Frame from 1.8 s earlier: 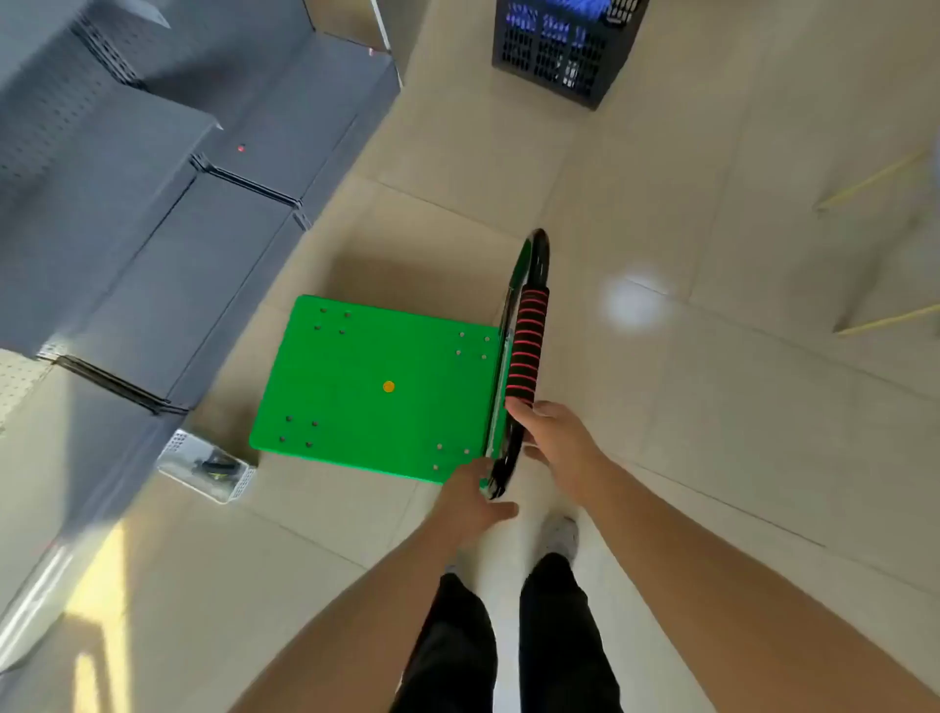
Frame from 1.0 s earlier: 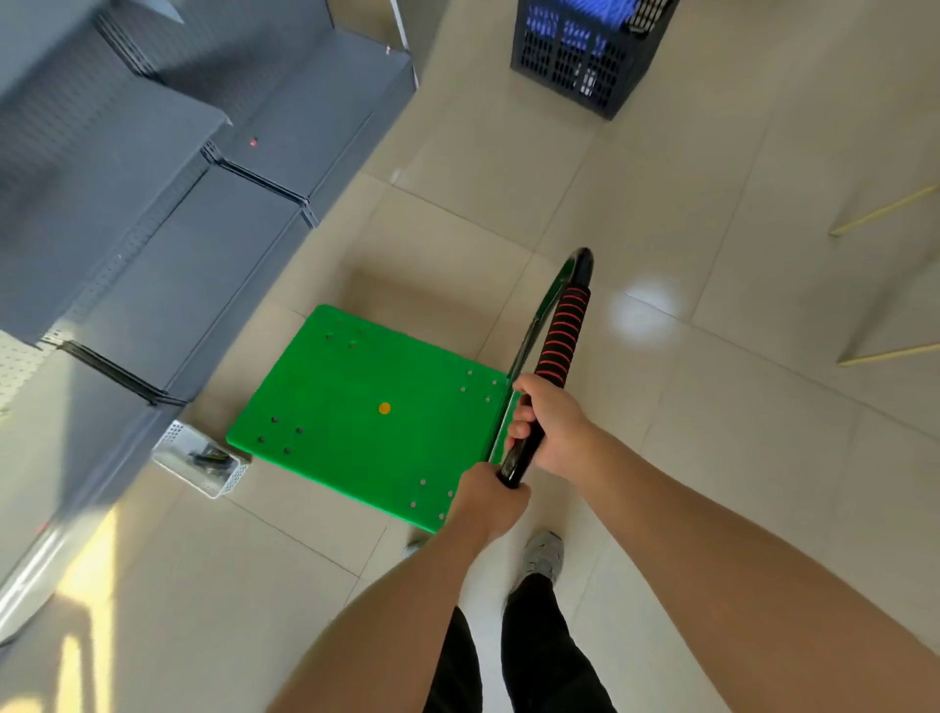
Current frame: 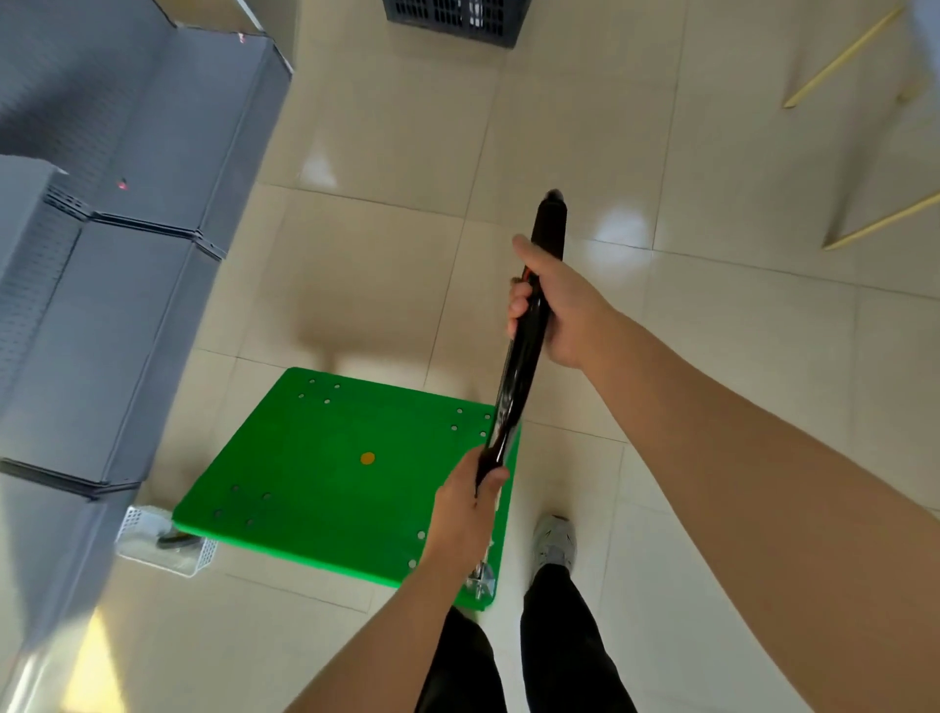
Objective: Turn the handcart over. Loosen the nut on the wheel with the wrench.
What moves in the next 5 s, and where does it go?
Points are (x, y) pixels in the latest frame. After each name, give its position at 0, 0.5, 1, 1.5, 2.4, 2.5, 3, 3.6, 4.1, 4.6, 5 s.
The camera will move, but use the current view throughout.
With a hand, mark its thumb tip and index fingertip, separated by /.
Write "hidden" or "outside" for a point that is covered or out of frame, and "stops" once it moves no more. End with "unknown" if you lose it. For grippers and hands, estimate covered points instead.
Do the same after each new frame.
green platform handcart: (382, 459) (378, 453) (379, 450) (388, 445) (409, 472) (409, 478) (424, 509) (417, 499) (348, 456) stops
left hand: (501, 466)/(503, 458) (500, 374)/(501, 357) (440, 449)/(426, 408) (364, 510)/(379, 472) (307, 541)/(335, 491) (304, 547)/(334, 502) (303, 578)/(330, 540) outside/(135, 670) (17, 712)/(28, 667) (147, 621)/(148, 596) (213, 571)/(214, 551)
right hand: (510, 239)/(514, 280) (491, 492)/(502, 471) (486, 422)/(494, 433) (458, 449)/(466, 422) (441, 532)/(421, 490) (444, 539)/(422, 498) (444, 585)/(434, 549) (276, 673)/(286, 632) (129, 694)/(144, 666) (212, 616)/(214, 601) (236, 568)/(234, 559)

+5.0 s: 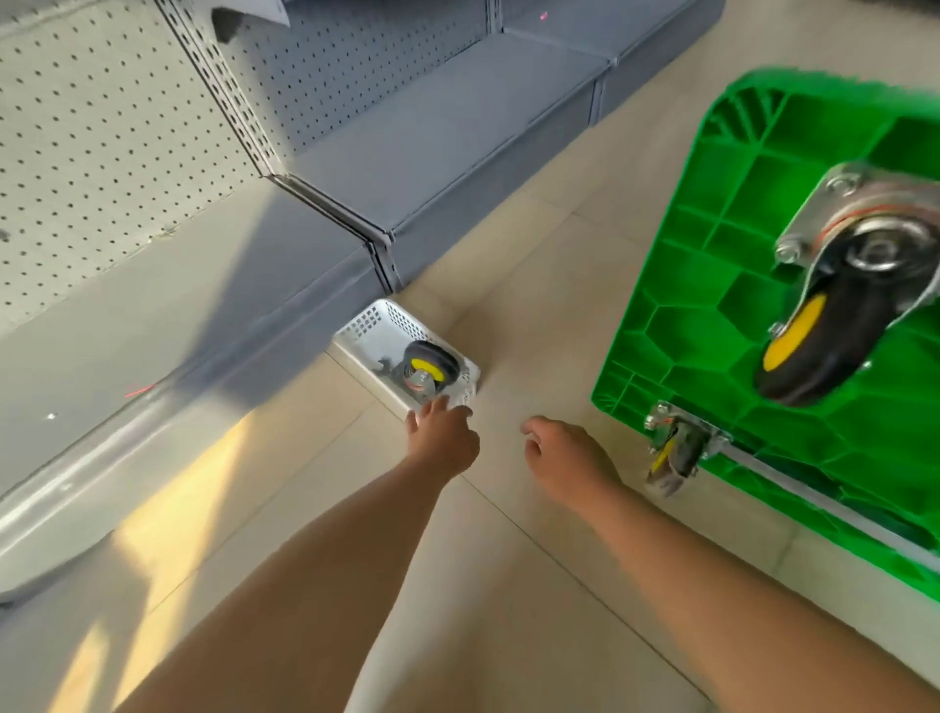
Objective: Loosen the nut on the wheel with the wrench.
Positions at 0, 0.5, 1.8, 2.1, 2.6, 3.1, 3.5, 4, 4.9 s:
green platform handcart: (837, 353) (837, 353) (837, 353) (837, 353) (837, 353) (837, 353) (837, 353) (837, 353) outside
small white plastic basket: (404, 362) (412, 376) (503, 494) (499, 493) (498, 499) (500, 500) (511, 493) stops
silver open-end wrench: (394, 376) (402, 394) (489, 517) (484, 506) (475, 488) (466, 468) (459, 452) (540, 390) outside
left hand: (467, 434)/(470, 411) (476, 455)/(466, 446) (461, 510)/(472, 528) (449, 479)/(452, 483) (450, 480)/(447, 483) (447, 484)/(443, 485) (439, 461)/(432, 433) (539, 368)/(543, 364) (899, 218)/(899, 160)
right hand: (535, 438)/(524, 428) (529, 443)/(520, 431) (532, 475)/(528, 481) (500, 473)/(486, 464) (481, 459)/(488, 455) (477, 452)/(477, 454) (469, 410)/(470, 426) (544, 344)/(558, 298) outside

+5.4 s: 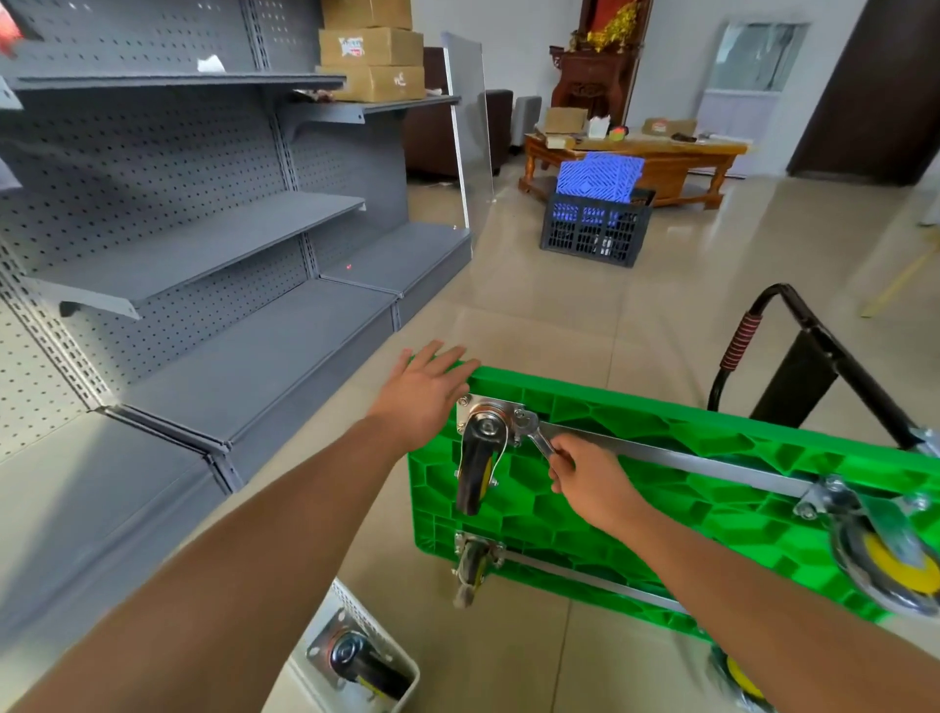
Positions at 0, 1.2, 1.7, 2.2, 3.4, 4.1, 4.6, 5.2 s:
green platform handcart: (676, 507) (690, 521) (687, 513) (680, 515) (682, 523) (684, 537) (684, 531) (684, 529)
silver open-end wrench: (546, 447) (578, 472) (580, 464) (577, 456) (574, 456) (585, 463) (561, 482) (563, 478)
left hand: (463, 383)/(475, 355) (473, 400)/(477, 387) (468, 407)/(475, 387) (469, 420)/(477, 388) stops
right hand: (552, 459)/(548, 472) (580, 475)/(570, 482) (583, 462)/(582, 468) (579, 452)/(591, 460) (563, 450)/(600, 474) (583, 468)/(607, 491) (554, 479)/(551, 499) (554, 478)/(563, 504)

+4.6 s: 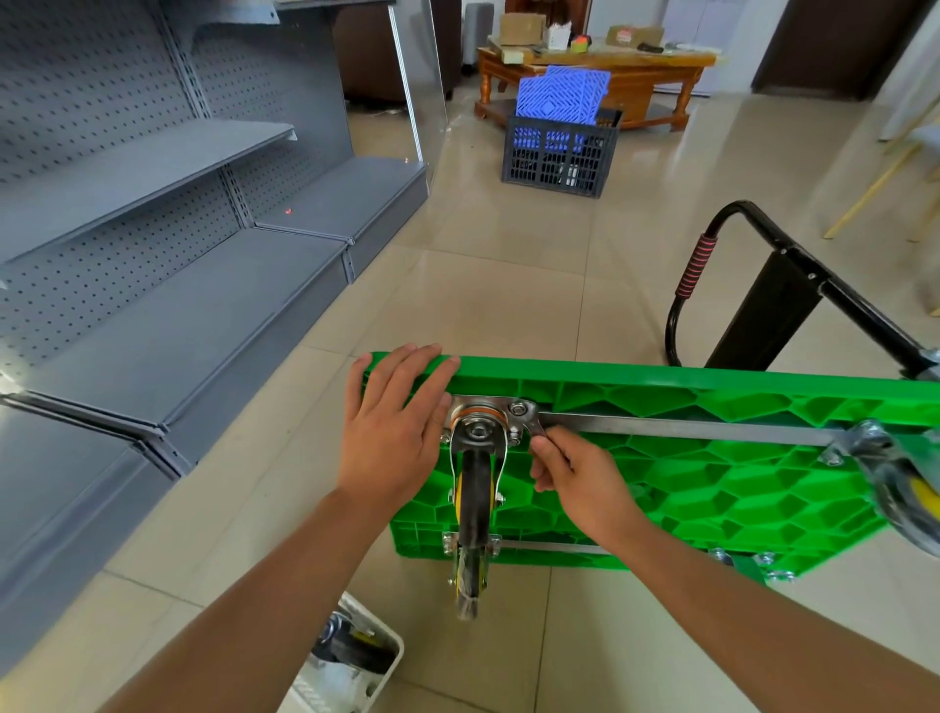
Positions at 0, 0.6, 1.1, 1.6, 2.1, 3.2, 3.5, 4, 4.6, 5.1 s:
green platform handcart: (664, 470) (674, 472) (673, 470) (673, 472) (665, 470) (681, 479) (680, 482) (677, 479) (679, 479) (685, 479)
silver open-end wrench: (543, 444) (544, 439) (555, 430) (550, 440) (529, 455) (558, 437) (547, 449) (544, 455) (548, 439) (559, 419)
right hand: (535, 441)/(533, 464) (535, 439)/(546, 467) (544, 430)/(565, 451) (541, 443)/(548, 471) (526, 444)/(518, 468) (553, 447)/(566, 468) (541, 452)/(545, 481) (539, 445)/(528, 465) (542, 431)/(549, 462) (553, 413)/(571, 429)

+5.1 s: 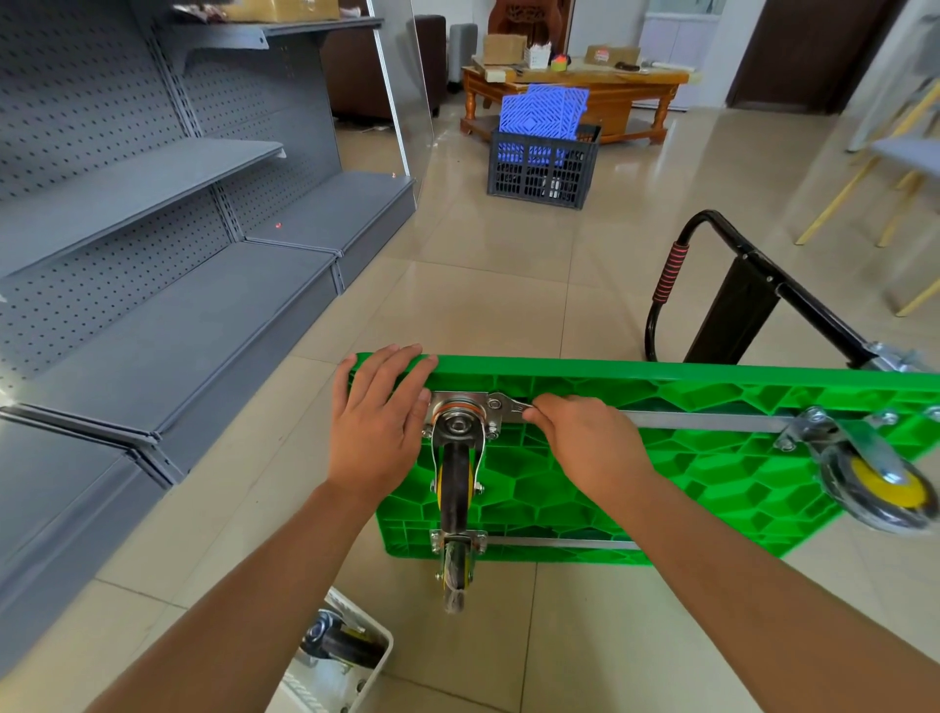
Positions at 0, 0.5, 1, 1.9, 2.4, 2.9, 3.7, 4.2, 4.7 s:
silver open-end wrench: (533, 413) (527, 436) (517, 457) (532, 429) (526, 454) (517, 459) (522, 447) (525, 446) (509, 461)
right hand: (526, 407)/(545, 422) (527, 438)/(528, 461) (513, 437)/(508, 458) (535, 433)/(532, 443) (517, 442)/(512, 462) (511, 442)/(503, 459) (517, 433)/(518, 461) (518, 433)/(518, 458) (503, 438)/(500, 461)

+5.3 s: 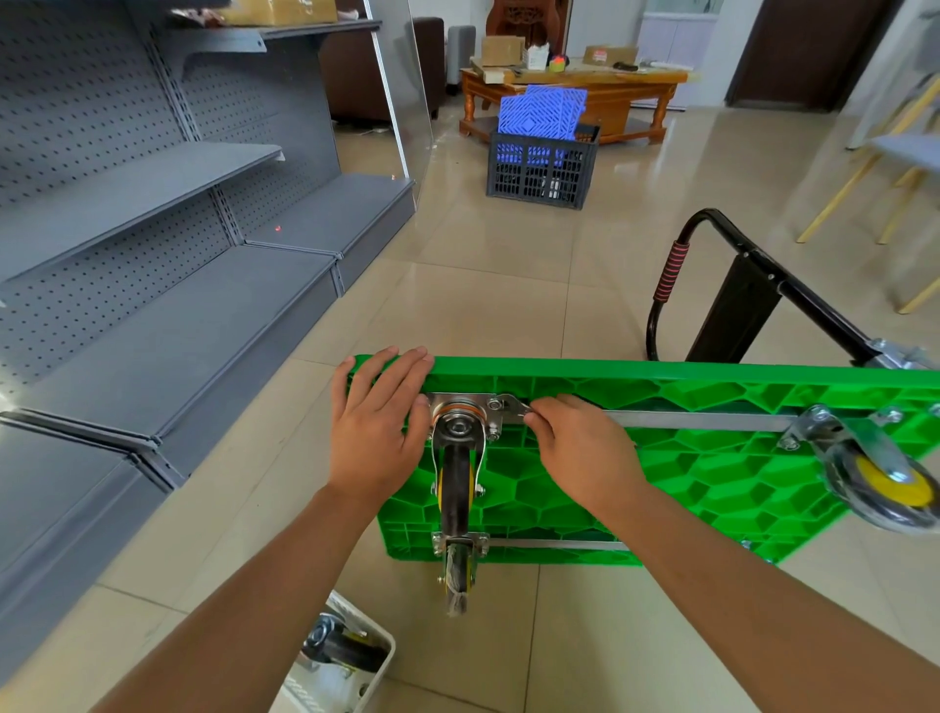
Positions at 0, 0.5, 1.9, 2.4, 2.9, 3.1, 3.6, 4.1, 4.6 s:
silver open-end wrench: (533, 419) (525, 453) (530, 453) (510, 447) (532, 431) (532, 450) (517, 448) (541, 427) (511, 462)
right hand: (530, 411)/(530, 412) (515, 436)/(517, 462) (518, 432)/(523, 460) (503, 423)/(503, 449) (522, 421)/(534, 442) (517, 428)/(523, 455) (503, 418)/(506, 447) (528, 412)/(541, 437) (503, 426)/(498, 456)

